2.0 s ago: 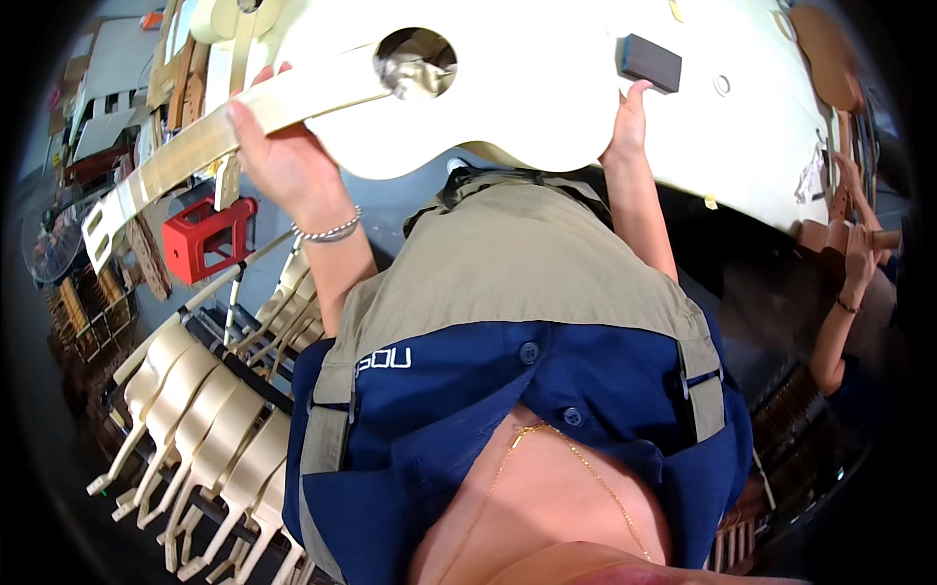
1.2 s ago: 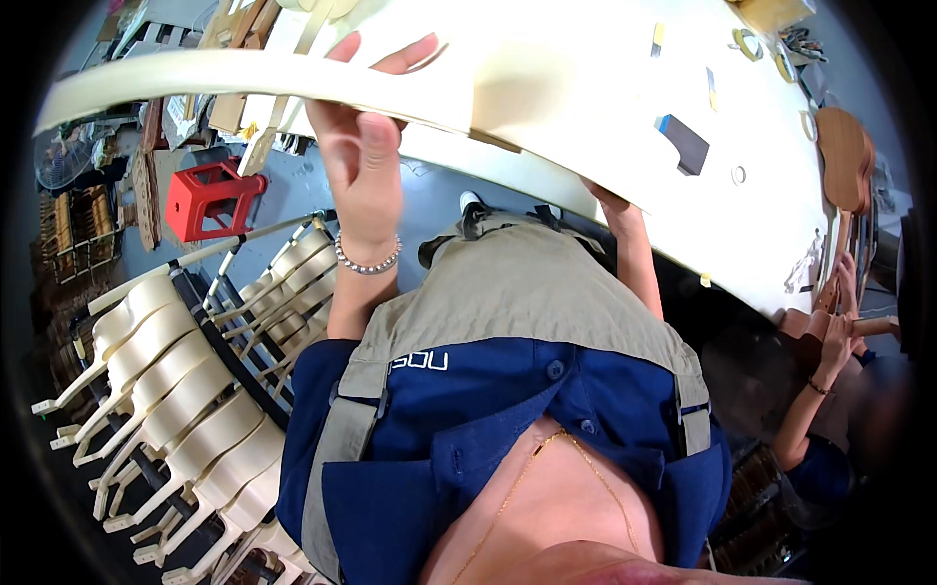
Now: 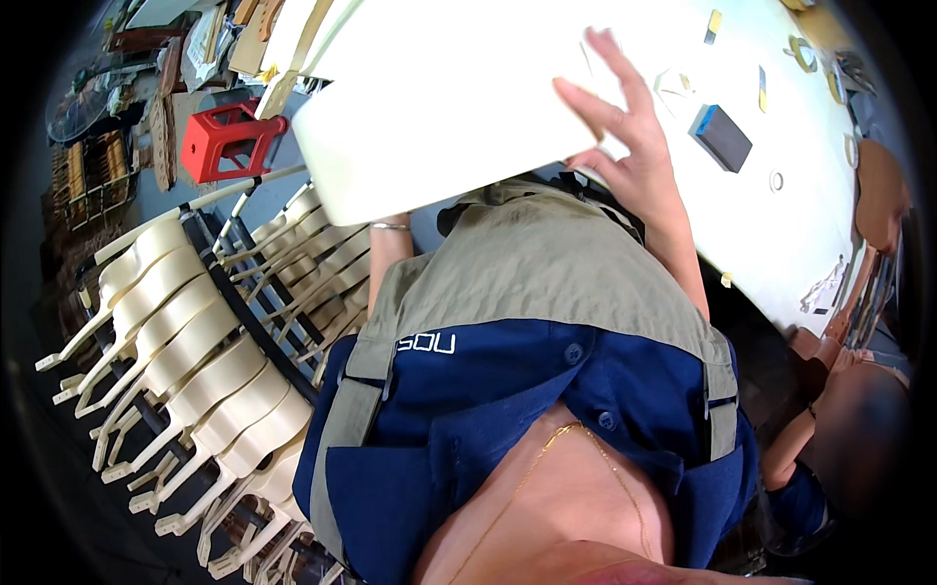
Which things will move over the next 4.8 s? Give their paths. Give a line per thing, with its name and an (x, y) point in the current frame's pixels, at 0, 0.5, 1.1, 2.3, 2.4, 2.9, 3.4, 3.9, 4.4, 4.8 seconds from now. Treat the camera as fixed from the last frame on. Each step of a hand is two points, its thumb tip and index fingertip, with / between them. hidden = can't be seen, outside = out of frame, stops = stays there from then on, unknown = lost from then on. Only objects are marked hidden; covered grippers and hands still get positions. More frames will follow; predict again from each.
cream ukulele: (439, 132) (473, 111) (438, 195) (401, 185) (407, 202) (443, 206) (440, 213) (465, 165) (472, 123) (503, 107)
left hand: (371, 141)/(392, 124) (300, 132)/(331, 111) (348, 150)/(378, 136) (372, 149)/(402, 132) (384, 159)/(413, 142) (381, 171)/(406, 153) (337, 151)/(360, 129) (310, 147)/(330, 126) (285, 110)/(313, 107) (303, 73)/(303, 53)
right hand: (556, 162)/(549, 97) (603, 173)/(664, 53) (537, 256)/(611, 49) (505, 245)/(532, 55) (502, 255)/(537, 80) (550, 235)/(593, 86) (556, 227)/(590, 91) (550, 165)/(603, 67) (576, 162)/(640, 79) (621, 154)/(692, 80)

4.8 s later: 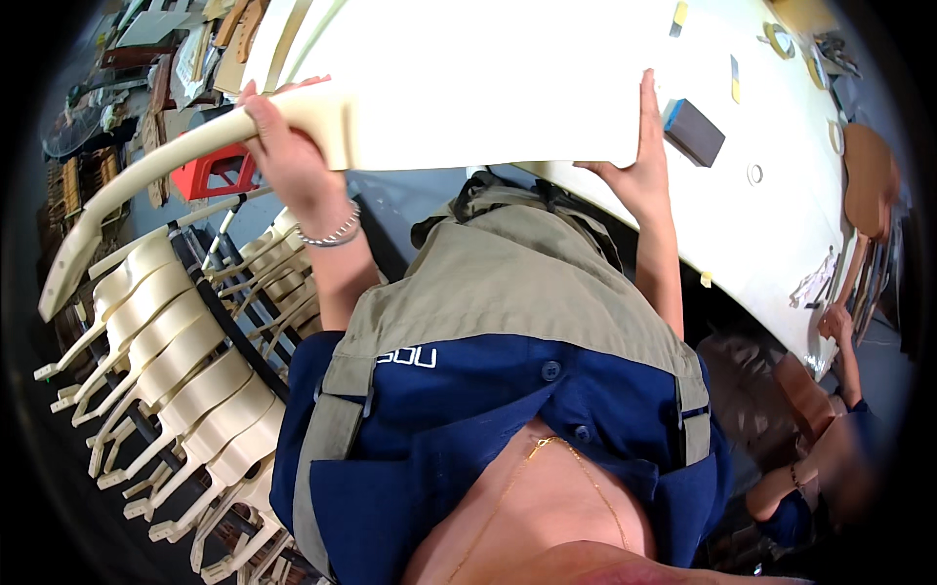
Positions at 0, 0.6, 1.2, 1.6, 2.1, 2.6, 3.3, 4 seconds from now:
cream ukulele: (439, 120) (524, 92) (451, 69) (460, 75) (469, 91) (486, 87) (552, 80) (515, 57)
left hand: (252, 105)/(257, 83) (435, 36)/outside (278, 77)/(301, 59) (273, 87)/(306, 74) (295, 65)/(328, 42) (320, 66)/(362, 28) (298, 52)/outside (230, 34)/outside
right hand: (576, 157)/(645, 73) (571, 155)/(636, 61) (655, 138)/(611, 101) (670, 137)/(622, 93) (674, 151)/(630, 108) (626, 166)/(633, 130) (671, 136)/(640, 107) (621, 118)/(577, 122)

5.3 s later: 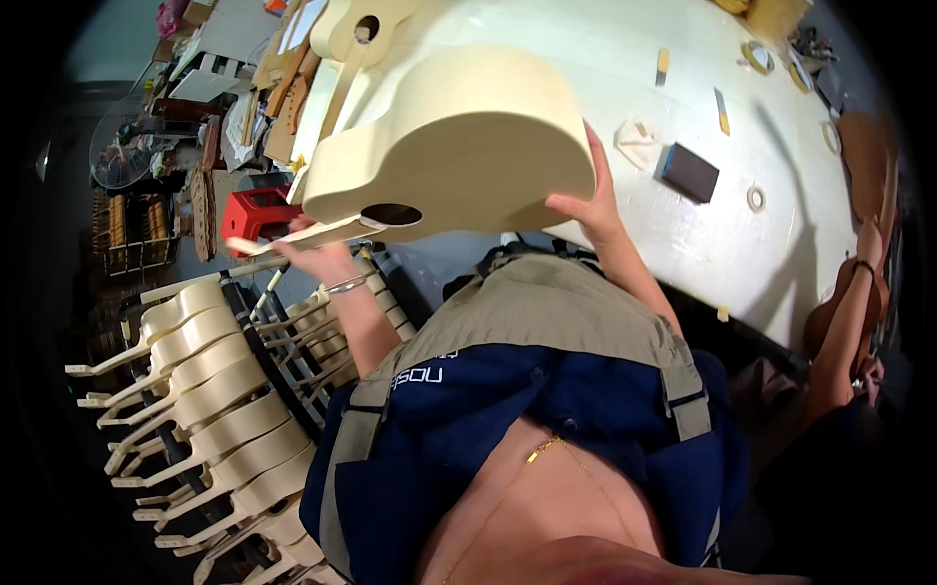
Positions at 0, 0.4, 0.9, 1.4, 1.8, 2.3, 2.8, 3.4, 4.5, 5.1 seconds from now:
cream ukulele: (439, 154) (448, 236) (453, 224) (453, 238) (456, 212) (455, 209) (416, 192) (523, 121) (561, 96) (552, 111)
strip of masking tape: hidden hidden hidden hidden hidden hidden hidden hidden (402, 91) (180, 211)
left hand: (272, 242)/(289, 213) (431, 235)/(442, 223) (421, 228)/(431, 215) (419, 237)/(430, 225) (415, 242)/(428, 230) (405, 244)/(417, 232) (257, 207)/(279, 204) outside (332, 193)/(347, 190) (146, 265)/(153, 278)
right hand: (546, 203)/(567, 122) (510, 283)/(522, 157) (513, 283)/(538, 142) (525, 286)/(539, 148) (516, 275)/(542, 140) (514, 265)/(541, 139) (576, 221)/(590, 107) (473, 74)/outside outside outside

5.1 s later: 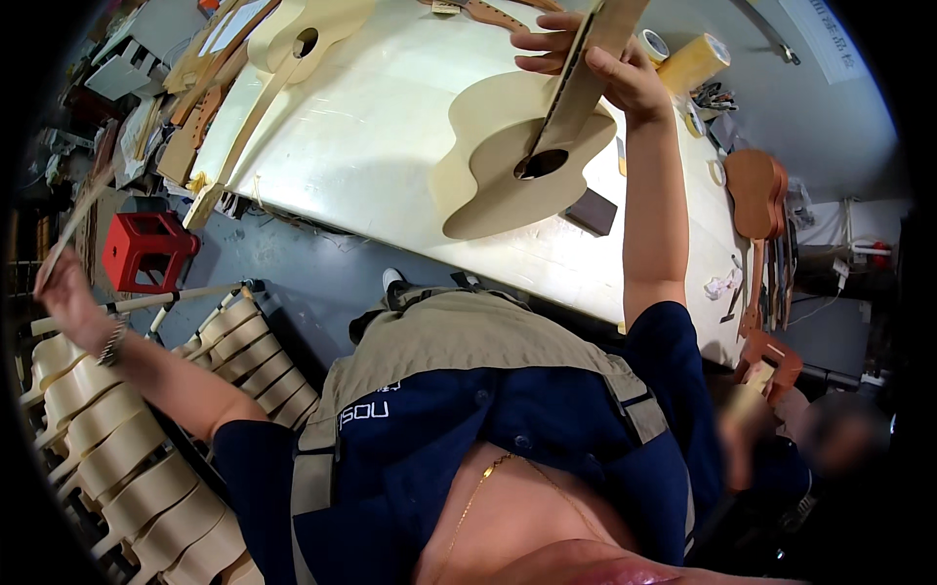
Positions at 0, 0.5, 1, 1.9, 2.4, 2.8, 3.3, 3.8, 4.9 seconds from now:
cream ukulele: (527, 151) (524, 139) (499, 155) (509, 249) (510, 244) (513, 241) (512, 237) (512, 223) (512, 211)
small knife with yellow taped handle: (571, 114) (571, 114) (571, 114) (571, 114) (571, 126) (571, 139) (536, 131) (491, 89) (446, 77)
strip of masking tape: (76, 219) (175, 348) (266, 199) (259, 185) stops
left hand: (38, 284)/(45, 303) (154, 362)/(146, 350) (267, 182)/(263, 181) (474, 152)/(478, 158) (471, 152)/(477, 158) (478, 162)/(475, 162) (500, 187)/(475, 158) (507, 192)/(477, 159) (487, 168)/(484, 172)
right hand: (593, 51)/(539, 17) (626, 52)/(605, 16) (569, 48)/(596, 18) (514, 129)/(512, 137) (570, 121)/(574, 134) (546, 143)/(545, 127) (538, 141)/(528, 117) (471, 103)/(471, 103) (432, 92)/(429, 89)

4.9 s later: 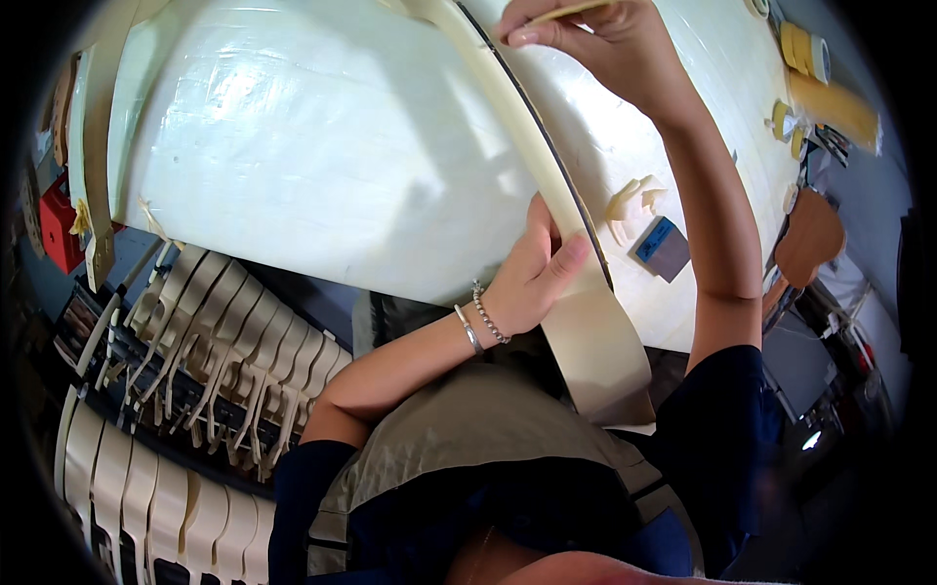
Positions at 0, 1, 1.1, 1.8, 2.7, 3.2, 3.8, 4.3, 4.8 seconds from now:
dark sanding block with blue end: (662, 249) (662, 249) (662, 249) hidden (662, 240) (645, 283) (630, 273) (630, 272) (611, 222)
small knife with yellow taped handle: (561, 13) (671, 243) (670, 257) (673, 304) hidden hidden hidden hidden (688, 122)
left hand: (580, 243)/(554, 177) (555, 229)/(558, 173) (553, 225)/(560, 175) (548, 221)/(555, 163) (588, 260)/(552, 165) (551, 199)/(556, 170) (543, 192)/(559, 167) (544, 196)/(562, 173) (548, 203)/(560, 176)
right hand: (506, 30)/(498, 20) (616, 221)/(612, 212) (619, 235)/(615, 226) (626, 282)/(623, 270) (651, 235)/(680, 187) (654, 285)/(644, 215) (627, 252)/(627, 202) (628, 242)/(623, 199) (607, 199)/(605, 151)

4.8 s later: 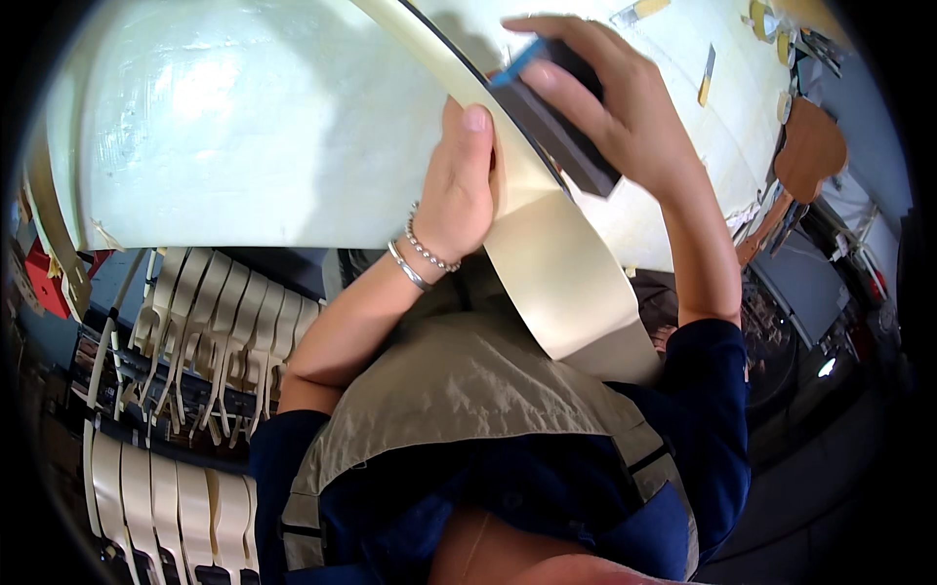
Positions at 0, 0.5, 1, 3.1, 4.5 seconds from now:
cream ukulele: (556, 271) (558, 259) (562, 261) outside outside
dark sanding block with blue end: (553, 117) (521, 79) outside (607, 204) (582, 65)
left hand: (471, 108)/(494, 82) (481, 114)/(493, 76) (487, 120)/(515, 98) unknown
right hand: (536, 86)/(529, 37) outside outside (579, 179)/(588, 138) (554, 27)/outside

